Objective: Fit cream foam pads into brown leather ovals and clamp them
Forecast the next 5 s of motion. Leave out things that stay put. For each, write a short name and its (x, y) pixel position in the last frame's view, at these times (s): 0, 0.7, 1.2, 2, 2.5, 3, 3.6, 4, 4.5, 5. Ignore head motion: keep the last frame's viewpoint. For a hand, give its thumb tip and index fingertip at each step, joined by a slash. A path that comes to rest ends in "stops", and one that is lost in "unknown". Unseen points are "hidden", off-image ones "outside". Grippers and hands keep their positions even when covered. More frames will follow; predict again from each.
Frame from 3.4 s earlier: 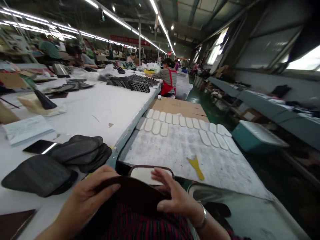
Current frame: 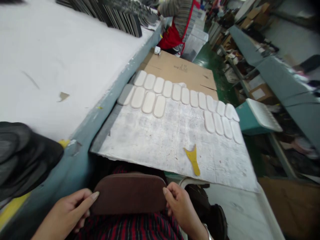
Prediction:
brown leather oval panel: (129, 194) (130, 196) (129, 198) (132, 197) (130, 199) (132, 200) (133, 199) (132, 197) (130, 196) (122, 198)
left hand: (98, 194)/(89, 210) (96, 194)/(87, 210) (95, 198)/(85, 213) (82, 191)/(80, 188) (151, 214)/(155, 197) (149, 211)/(154, 196) (140, 209)/(148, 194) (140, 207)/(147, 191) (142, 206)/(148, 192) (134, 203)/(147, 182)
right hand: (164, 189)/(167, 198) (161, 190)/(167, 200) (163, 192)/(167, 202) (165, 194)/(168, 203) (168, 192)/(168, 200) (168, 196)/(169, 203) (169, 200)/(170, 214) (167, 200)/(170, 204) (163, 197)/(168, 194) (138, 226)/(146, 235)

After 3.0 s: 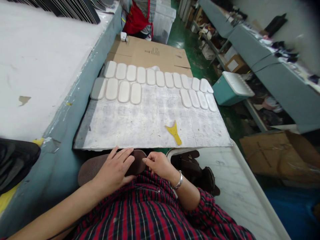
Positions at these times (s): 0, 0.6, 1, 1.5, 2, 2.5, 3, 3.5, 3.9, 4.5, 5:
brown leather oval panel: (113, 169) (113, 168) (112, 167) (110, 166) (99, 166) (110, 166) (111, 165) (112, 164) (113, 165) stops
left hand: (131, 174)/(133, 163) (123, 175)/(128, 163) (123, 174)/(126, 160) (123, 172)/(126, 160) (116, 171)/(121, 152) (126, 173)/(130, 154) (131, 171)/(135, 156) (134, 170)/(139, 157) (136, 171)/(139, 157) (133, 174)/(139, 159) (130, 174)/(139, 160)
right hand: (144, 160)/(147, 165) (144, 161)/(147, 171) (142, 161)/(147, 165) (140, 161)/(145, 158) (112, 177)/(122, 183) (143, 160)/(146, 169) (144, 159)/(147, 168) (146, 157)/(148, 167) (155, 157)/(154, 164) (151, 163)/(150, 171) (143, 164)/(145, 172)

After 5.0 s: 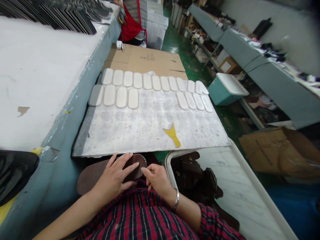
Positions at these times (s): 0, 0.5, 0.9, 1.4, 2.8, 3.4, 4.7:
brown leather oval panel: (112, 173) (111, 172) (112, 172) (107, 173) (103, 174) (102, 175) (100, 178)
left hand: (130, 179)/(138, 165) (135, 177)/(138, 163) (118, 172)/(119, 159) (71, 186)/(76, 186) (76, 179)/(69, 191) (82, 177)/(71, 188) (76, 192)/(82, 172)
right hand: (142, 169)/(144, 176) (142, 168)/(145, 175) (142, 166)/(146, 158) (99, 190)/(103, 160) (92, 197)/(96, 163) (85, 199)/(87, 166) (88, 200)/(80, 174)

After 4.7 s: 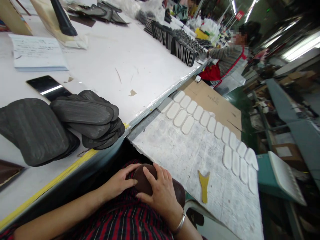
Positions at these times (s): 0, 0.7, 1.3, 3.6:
brown leather oval panel: (158, 185) (158, 184) (157, 184) outside
left hand: (138, 181)/(143, 165) (139, 194)/(146, 165) (138, 176)/(145, 166) unknown
right hand: (140, 196)/(146, 168) (150, 192)/(159, 170) (150, 164)/(152, 168) outside/(139, 171)

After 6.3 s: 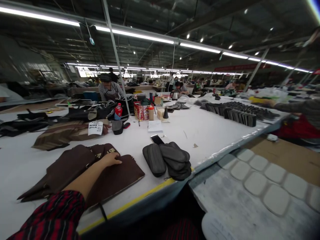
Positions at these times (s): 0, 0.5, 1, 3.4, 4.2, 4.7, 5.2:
brown leather bag body: (114, 180) (111, 183) (115, 189) hidden outside outside outside
left hand: (123, 159)/(120, 157) (115, 161)/(114, 162) (130, 155)/(130, 153) unknown

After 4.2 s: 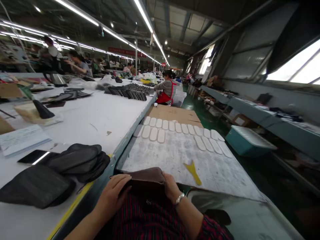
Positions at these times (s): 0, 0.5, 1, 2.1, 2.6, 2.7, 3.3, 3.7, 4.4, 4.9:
brown leather bag body: (142, 183) (139, 184) (140, 187) (143, 183) (150, 183) (149, 183) (144, 186) (134, 189) stops
left hand: (127, 189)/(131, 180) (160, 193)/(160, 196) (149, 214)/(154, 199) (149, 196)/(156, 190) unknown

